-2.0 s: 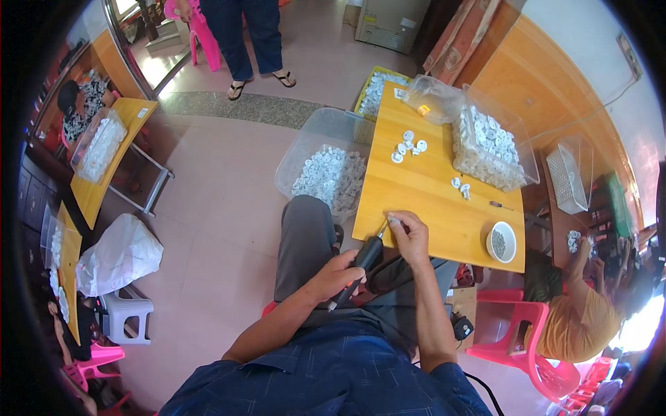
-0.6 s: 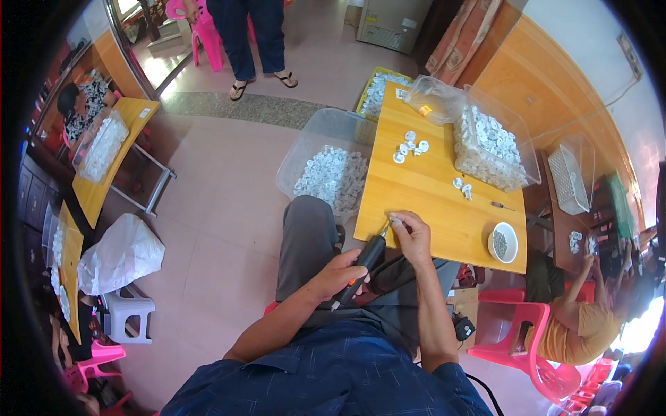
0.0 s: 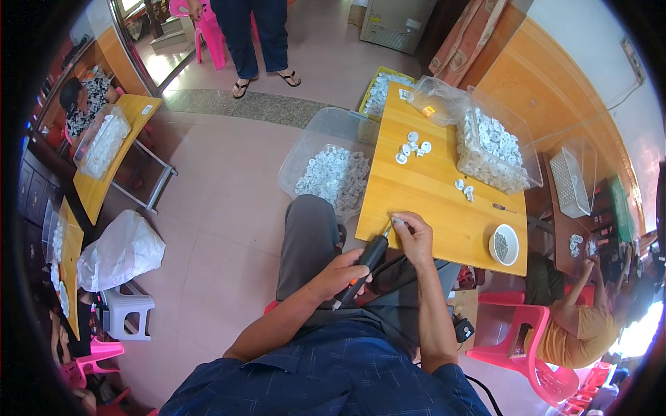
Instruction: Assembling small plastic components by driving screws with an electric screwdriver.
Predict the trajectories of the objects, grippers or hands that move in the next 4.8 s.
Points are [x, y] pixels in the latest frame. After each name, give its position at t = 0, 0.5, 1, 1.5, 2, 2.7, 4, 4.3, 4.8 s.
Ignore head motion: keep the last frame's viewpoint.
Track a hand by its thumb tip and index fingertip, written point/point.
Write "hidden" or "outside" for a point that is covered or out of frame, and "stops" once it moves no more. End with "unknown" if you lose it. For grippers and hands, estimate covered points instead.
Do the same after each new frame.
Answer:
round white plastic component: [398, 220] [402, 217] [411, 195] [419, 173] [415, 155] stops
left hand: [367, 270]/[373, 264] [363, 261]/[374, 259] [361, 257]/[368, 254] [358, 257]/[365, 252] [359, 263]/[366, 254] [364, 270]/[368, 252] [373, 280]/[376, 266] stops
right hand: [396, 223]/[394, 215] [398, 217]/[397, 213] [413, 199]/[415, 189] [407, 193]/[410, 187] [481, 216]/[484, 213] [495, 239]/[496, 239] [419, 215]/[419, 213] [411, 214]/[410, 213] [408, 217]/[408, 212]

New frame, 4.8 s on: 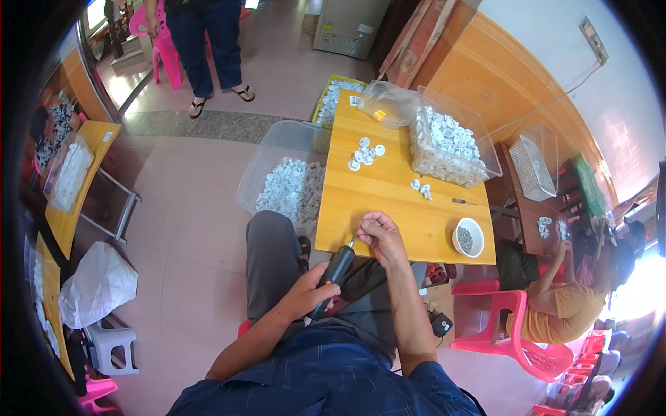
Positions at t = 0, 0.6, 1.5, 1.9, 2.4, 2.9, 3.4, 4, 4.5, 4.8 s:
round white plastic component: [428, 196] [428, 196] [428, 196] [430, 194] [428, 202] [406, 208] [374, 216] [359, 224] stops
right hand: [366, 222]/[365, 217] [364, 229]/[364, 225] [429, 198]/[430, 193] [429, 191]/[432, 190] [427, 203]/[427, 197] [408, 210]/[408, 201] [371, 217]/[371, 209] [358, 223]/[358, 218] stops

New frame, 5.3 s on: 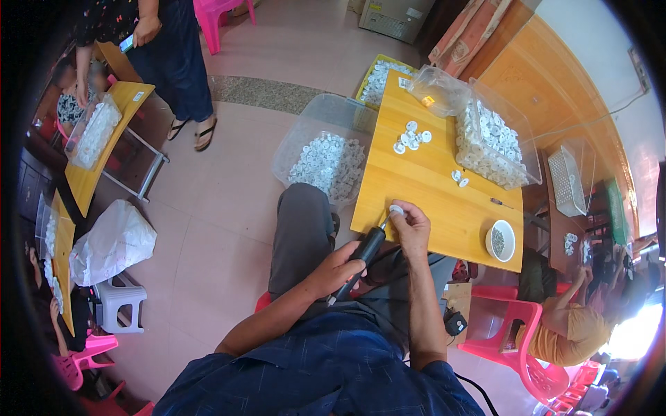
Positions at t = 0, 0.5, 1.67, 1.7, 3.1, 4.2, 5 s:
round white plastic component: [395, 210] [395, 211] [393, 212] [393, 212] [419, 157] stops
left hand: [362, 265]/[369, 254] [361, 264]/[368, 255] [361, 263]/[367, 258] [361, 262]/[367, 257] [353, 251]/[363, 250] stops
right hand: [393, 210]/[394, 203] [392, 213]/[392, 205] [390, 213]/[391, 206] [390, 213]/[391, 206] [423, 185]/[431, 169] [494, 231]/[496, 233] [489, 231]/[491, 232]

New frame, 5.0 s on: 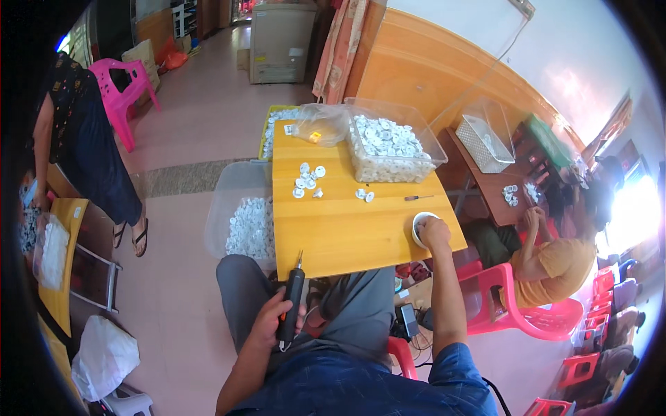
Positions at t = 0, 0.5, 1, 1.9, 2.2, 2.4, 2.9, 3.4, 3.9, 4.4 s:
black electric screwdriver: [291, 303] [291, 302] [291, 302] [299, 303] [304, 303] [306, 302] [304, 299] stops
left hand: [289, 303]/[298, 297] [288, 303]/[298, 292] [288, 302]/[296, 292] [298, 308]/[307, 299] [307, 312]/[313, 302] [308, 312]/[314, 302] [307, 306]/[311, 293] [310, 304]/[313, 288] [302, 299]/[311, 295] [307, 301]/[312, 289]
right hand: [419, 226]/[422, 227] [424, 222]/[430, 224] [424, 222]/[430, 223] [340, 231]/[341, 228] [326, 238]/[326, 236] [322, 242]/[321, 240] [319, 243]/[319, 241] [319, 241]/[319, 240] stops

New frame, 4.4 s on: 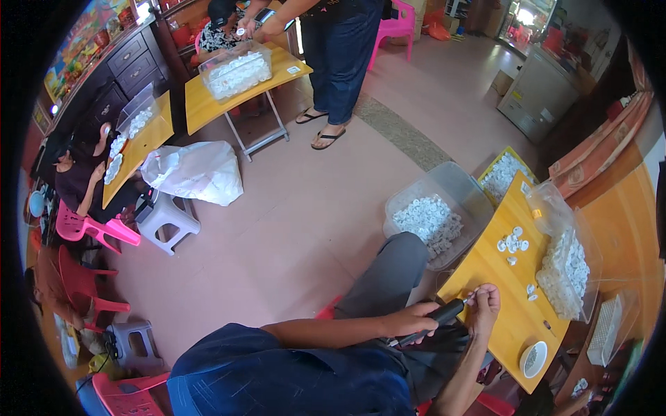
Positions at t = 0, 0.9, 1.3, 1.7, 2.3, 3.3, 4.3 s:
round white plastic component: [533, 297] [533, 297] [531, 294] [528, 297] [498, 295] [474, 287] [472, 287]
right hand: [483, 288]/[483, 287] [472, 287]/[477, 276] [527, 296]/[533, 292] [526, 299]/[530, 297] [493, 296]/[499, 288] [470, 286]/[473, 280] [468, 288]/[471, 281]

